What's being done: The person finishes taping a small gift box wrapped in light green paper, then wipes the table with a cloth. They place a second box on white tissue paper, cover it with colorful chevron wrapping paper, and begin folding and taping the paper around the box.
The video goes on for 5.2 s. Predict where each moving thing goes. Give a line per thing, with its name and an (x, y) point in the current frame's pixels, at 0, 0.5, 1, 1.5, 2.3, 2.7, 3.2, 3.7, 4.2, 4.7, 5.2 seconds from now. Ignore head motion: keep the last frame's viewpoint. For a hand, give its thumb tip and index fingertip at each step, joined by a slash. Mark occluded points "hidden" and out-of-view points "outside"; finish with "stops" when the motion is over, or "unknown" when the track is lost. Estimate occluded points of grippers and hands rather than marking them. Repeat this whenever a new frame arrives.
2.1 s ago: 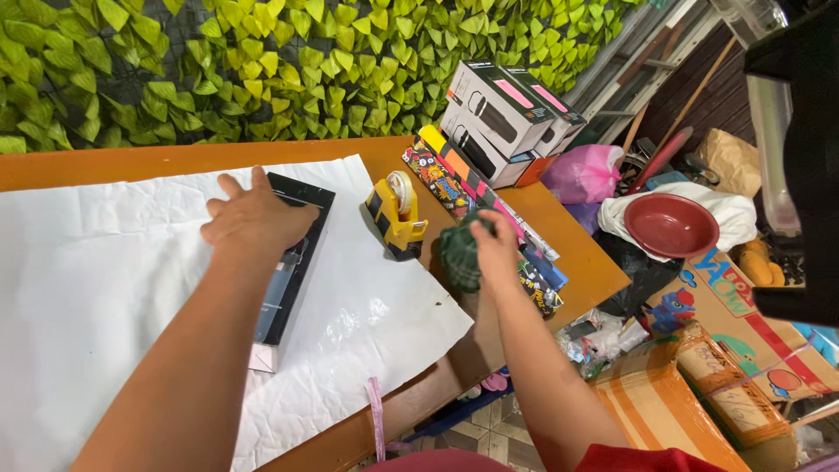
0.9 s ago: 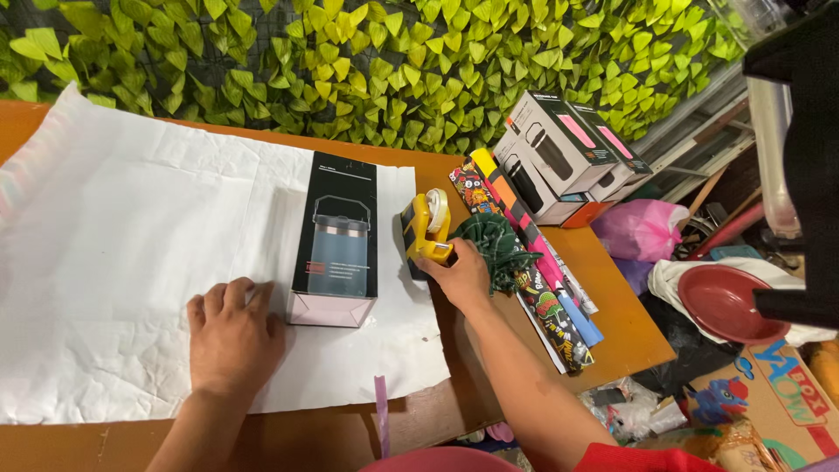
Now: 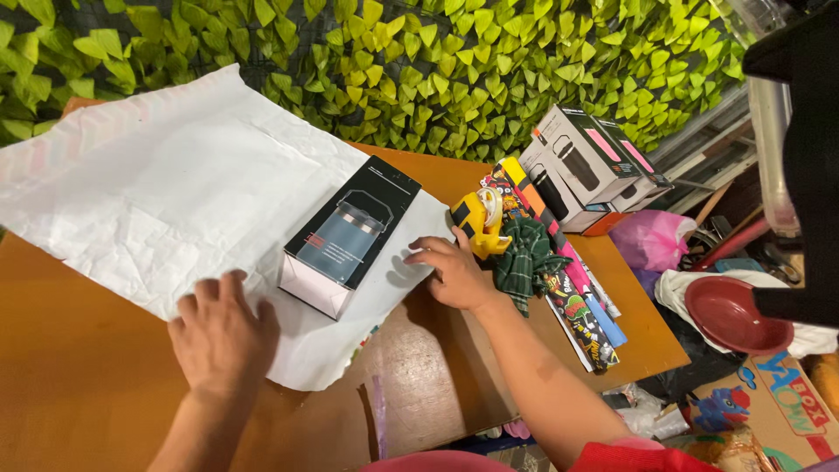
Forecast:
black tumbler box: (351, 233) (329, 241) (303, 248) (328, 245) stops
chevron wrapping paper with white back: (216, 216) (269, 203) (262, 195) (272, 190) (272, 190) (272, 190) (283, 190) (280, 178) (290, 178) (291, 175) (298, 174)
left hand: (266, 303)/(243, 279) (216, 292)/(193, 267) (232, 314)/(208, 276) (248, 317)/(234, 277) (243, 315)/(234, 275) (240, 315)/(228, 276) (291, 352)/(289, 297) (307, 303)/(305, 251) (298, 248)/(292, 237) (304, 234)/(296, 229) (300, 221)/(290, 216)
right hand: (442, 280)/(416, 264) (367, 333)/(358, 323) (385, 302)/(396, 272) (395, 299)/(398, 258) (391, 297)/(401, 255) (389, 296)/(400, 253) (409, 314)/(408, 286) (414, 267)/(419, 257) (408, 234)/(414, 226) (415, 229)/(418, 219) (407, 211)/(410, 200)

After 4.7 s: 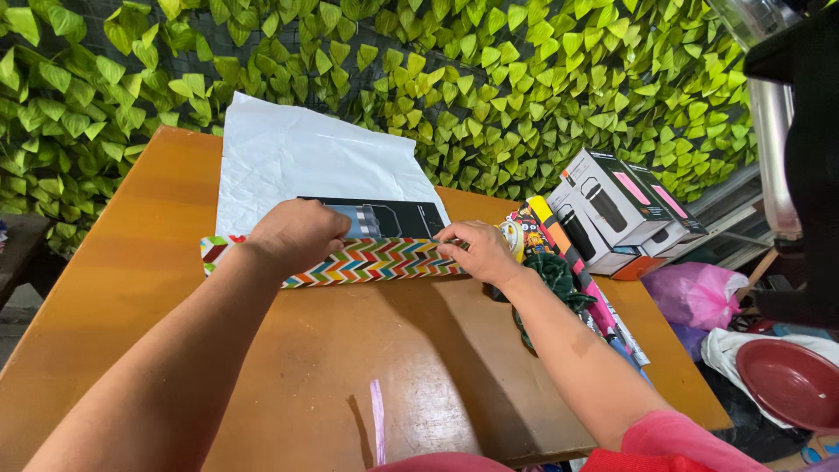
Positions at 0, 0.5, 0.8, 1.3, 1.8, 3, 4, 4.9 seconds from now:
black tumbler box: (376, 222) (376, 222) (377, 205) (381, 238) (380, 250) (379, 250) (365, 247) (365, 247)
chevron wrapping paper with white back: (333, 194) (339, 194) (336, 192) (334, 215) (335, 226) (336, 226) (317, 227) (310, 231)
left hand: (338, 244)/(332, 241) (337, 234)/(329, 229) (328, 237)/(320, 226) (334, 278)/(321, 269) (324, 290)/(304, 281) (321, 286)/(321, 253) (432, 328)/(428, 271) (426, 325)/(427, 267)
right hand: (440, 249)/(443, 241) (434, 233)/(438, 223) (427, 234)/(435, 223) (442, 271)/(450, 263) (444, 280)/(453, 271) (442, 280)/(417, 236) (434, 266)/(413, 235) (487, 272)/(496, 241)

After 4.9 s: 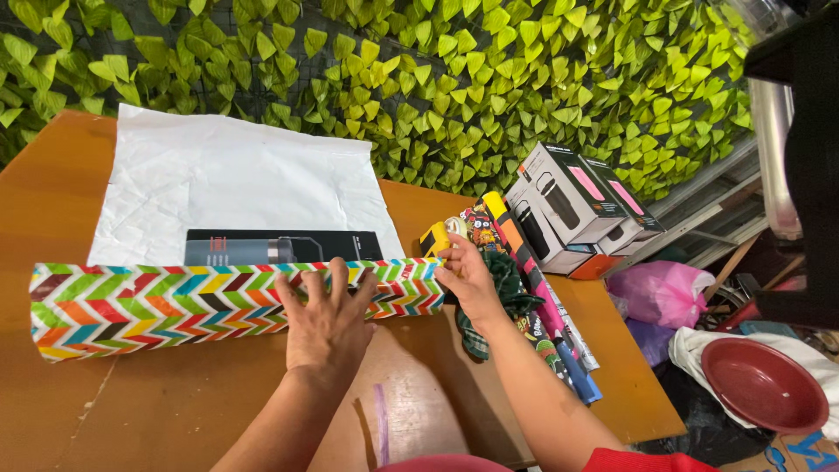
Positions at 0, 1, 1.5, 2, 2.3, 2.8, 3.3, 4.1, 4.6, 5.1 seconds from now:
chevron wrapping paper with white back: (243, 229) (252, 226) (246, 226) (246, 231) (240, 232) (236, 226) stops
strip of clear tape: hidden hidden hidden (462, 272) (456, 273) (438, 242) (380, 250) (385, 257) (377, 257) (366, 257)
left hand: (369, 327)/(370, 266) (366, 308)/(365, 266) (367, 315)/(364, 271) (385, 299)/(360, 287) (360, 292)/(357, 291) (371, 262)/(370, 261) (378, 256)/(381, 263) (379, 264)/(381, 268) (352, 292)/(358, 290) (349, 294)/(357, 292)
right hand: (439, 269)/(449, 237) (461, 257)/(458, 262) (469, 272)/(463, 275) (462, 279)/(458, 282) (449, 288)/(448, 291) (468, 250)/(443, 246) (407, 252)/(379, 250) (387, 244)/(388, 245) (383, 256)/(387, 257) (367, 256)/(373, 253)

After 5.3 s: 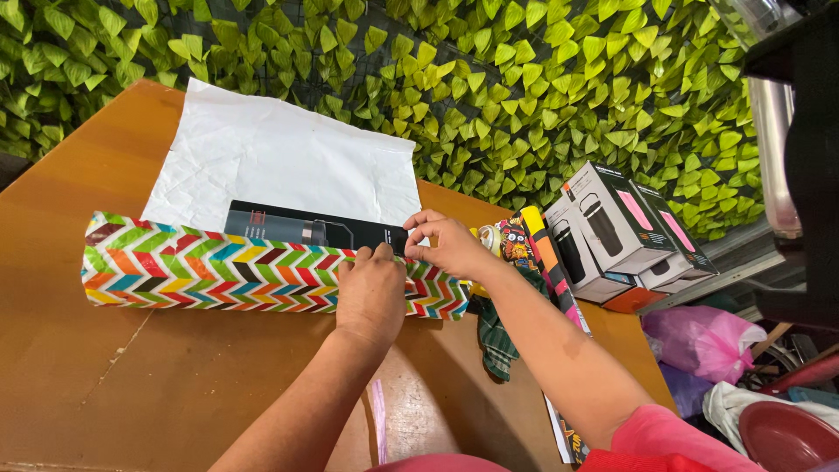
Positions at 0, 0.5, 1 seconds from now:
right hand: (408, 255)/(411, 252) (403, 261)/(414, 230) (402, 252)/(405, 230)

